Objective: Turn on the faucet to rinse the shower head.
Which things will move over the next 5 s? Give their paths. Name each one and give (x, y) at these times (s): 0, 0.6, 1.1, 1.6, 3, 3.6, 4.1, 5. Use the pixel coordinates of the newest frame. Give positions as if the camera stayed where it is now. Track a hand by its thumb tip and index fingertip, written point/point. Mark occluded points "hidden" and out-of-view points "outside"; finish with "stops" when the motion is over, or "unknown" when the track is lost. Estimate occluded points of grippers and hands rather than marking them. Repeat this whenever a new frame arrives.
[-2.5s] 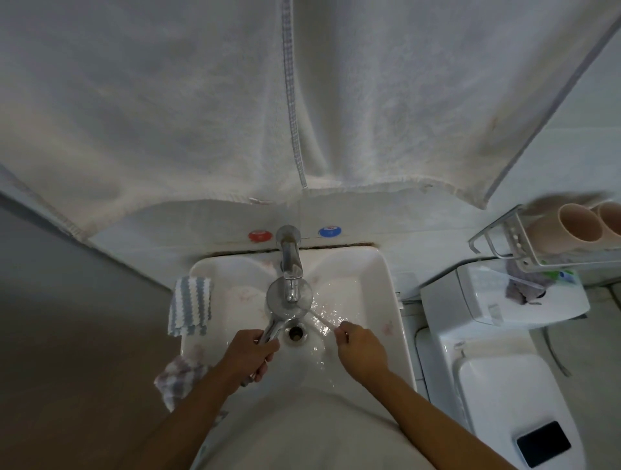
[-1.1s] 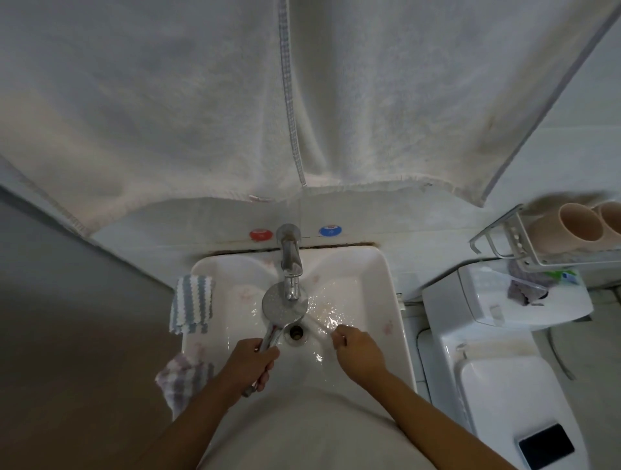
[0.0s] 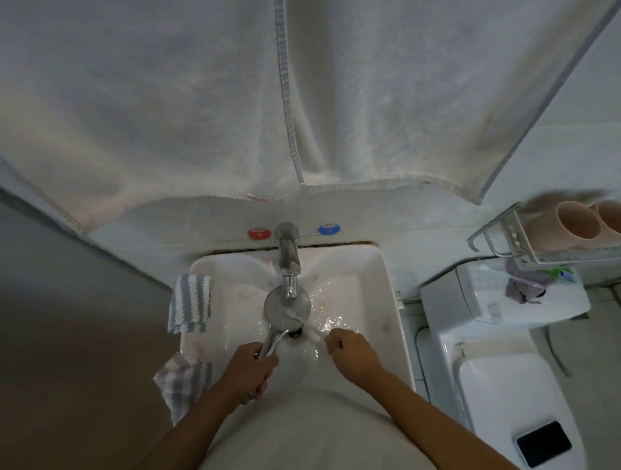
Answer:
chrome handheld shower head: (283, 319) (277, 320) (277, 324) (278, 325) (290, 325) (297, 328) (297, 326) (287, 322)
white toothbrush: (310, 328) (313, 325) (320, 317) (318, 319) (307, 328) (312, 319) (317, 315) (308, 331)
left hand: (275, 359)/(269, 366) (269, 364)/(265, 371) (269, 368)/(266, 375) (268, 369)/(263, 375) (275, 364)/(268, 369) (277, 368)/(271, 369) (277, 365)/(271, 368) (274, 359)/(266, 365)

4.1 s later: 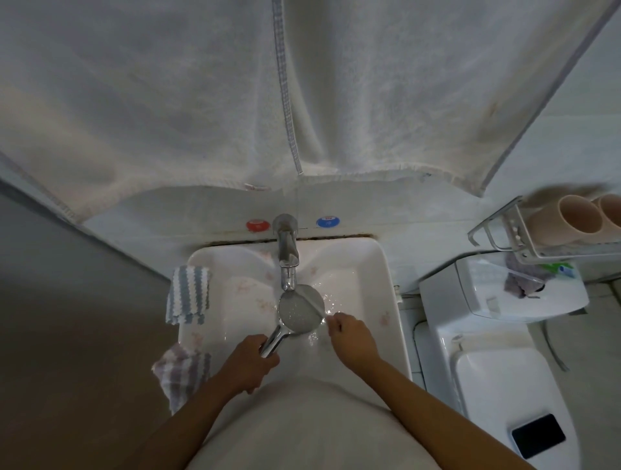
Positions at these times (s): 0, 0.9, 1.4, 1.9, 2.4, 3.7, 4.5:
chrome handheld shower head: (295, 318) (285, 314) (280, 313) (269, 308) (268, 308) (287, 320) (289, 320)
white toothbrush: (315, 307) (306, 324) (304, 324) (313, 311) (307, 327) (320, 310) (321, 305)
right hand: (330, 319)/(335, 339) (323, 328)/(329, 344) (322, 330)/(330, 349) (330, 320)/(336, 338) (322, 329)/(328, 346) (333, 316)/(336, 332) (333, 313)/(338, 332)

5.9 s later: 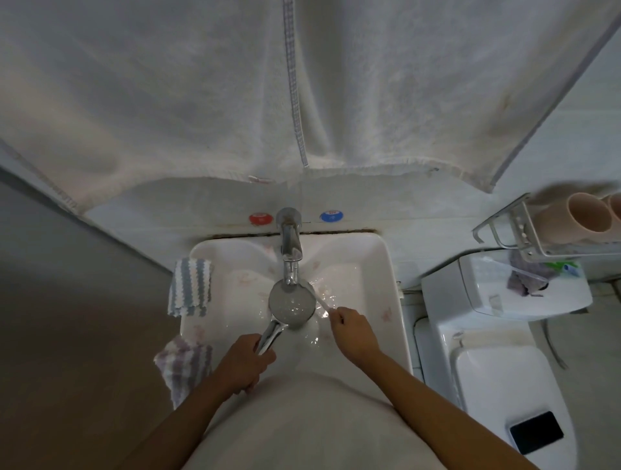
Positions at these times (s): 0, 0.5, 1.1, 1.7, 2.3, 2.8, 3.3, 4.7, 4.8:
white toothbrush: (321, 301) (303, 312) (316, 306) (313, 310) (323, 303) (318, 307) (345, 320) hidden hidden
right hand: (332, 311)/(339, 330) (318, 320)/(328, 339) (330, 314)/(338, 334) (329, 317)/(339, 337) (335, 310)/(342, 330) (330, 314)/(335, 335) (355, 334)/(357, 334) (290, 231)/(275, 246) (290, 232)/(274, 245)

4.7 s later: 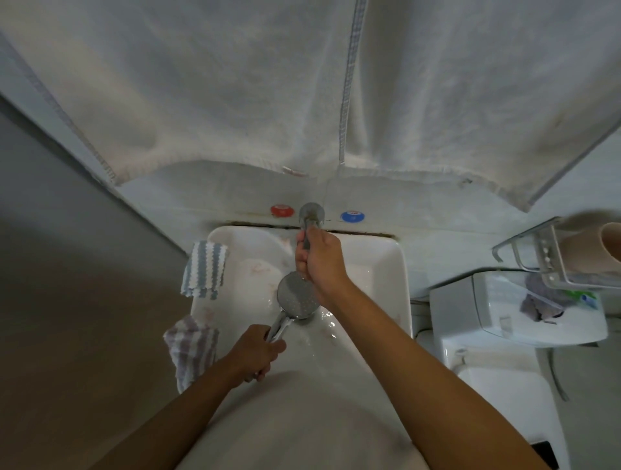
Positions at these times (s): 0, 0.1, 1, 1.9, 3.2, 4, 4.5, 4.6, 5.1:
chrome handheld shower head: (293, 305) (294, 305) (293, 306) (293, 302) (278, 330) (285, 327) (298, 322) (296, 321) (303, 288)
left hand: (280, 346)/(275, 347) (280, 344)/(274, 348) (281, 345)/(276, 348) (291, 313)/(284, 335) (296, 266)/(290, 275) (316, 274)/(305, 273) (325, 265)/(313, 277) (305, 265)/(299, 276) (313, 293)/(312, 319)
right hand: (313, 226)/(297, 239) (313, 227)/(297, 239) (313, 228)/(298, 239) (304, 282)/(307, 281) (306, 271)/(303, 276) (324, 270)/(313, 282) (336, 263)/(322, 277) (316, 267)/(313, 276) (335, 264)/(326, 276)

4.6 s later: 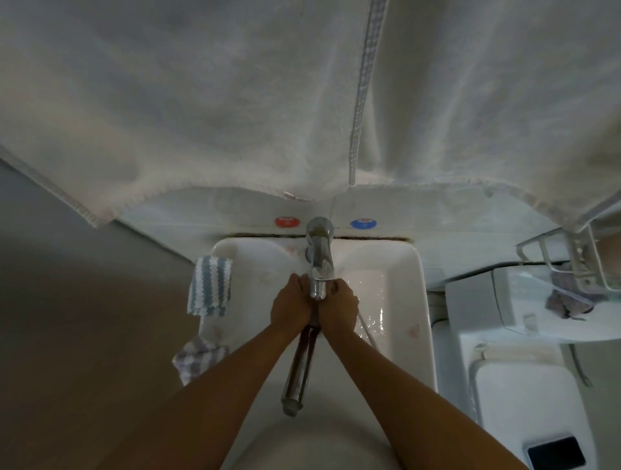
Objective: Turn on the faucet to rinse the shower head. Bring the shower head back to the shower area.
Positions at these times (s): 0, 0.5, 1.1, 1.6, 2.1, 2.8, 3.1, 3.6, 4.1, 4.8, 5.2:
chrome handheld shower head: (309, 339) (314, 305) (317, 330) (338, 319) (378, 317) (389, 330) (447, 376) outside outside outside outside
left hand: (315, 280)/(309, 291) (325, 311)/(325, 340) (318, 343)/(313, 359) (355, 329)/(357, 342) (355, 331)/(371, 347) (297, 362)/(294, 383) (289, 383)/(282, 405) outside outside outside outside
right hand: (327, 280)/(324, 289) (347, 277)/(338, 289) (319, 259)/(326, 296) (349, 327)/(338, 379) (361, 341)/(353, 353) (387, 357)/(388, 374) (417, 399)/(423, 423) outside outside outside outside

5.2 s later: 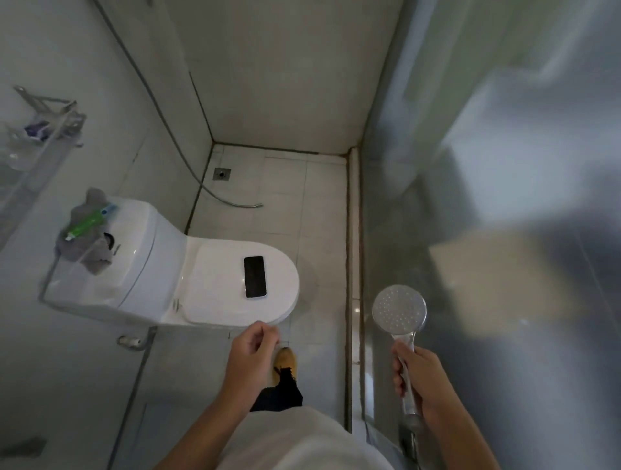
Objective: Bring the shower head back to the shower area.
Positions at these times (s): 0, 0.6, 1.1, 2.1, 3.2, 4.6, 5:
chrome handheld shower head: (401, 322) (370, 232) (391, 158) (317, 91) (291, 138) (271, 181) (264, 158)
metal shower hose: (165, 121) (165, 121) (165, 121) (165, 121) (165, 121) (217, 208) (201, 190)
left hand: (275, 329)/(277, 347) (303, 243)/(305, 253) (332, 174)/(337, 179) (282, 100)/(285, 99) (274, 165)/(273, 163) (260, 202)/(258, 199) (256, 179)/(255, 182)
right hand: (394, 348)/(391, 359) (369, 251)/(367, 259) (391, 175)/(388, 183) (319, 101)/(320, 104) (294, 146)/(294, 143) (275, 189)/(274, 186) (267, 167)/(266, 164)

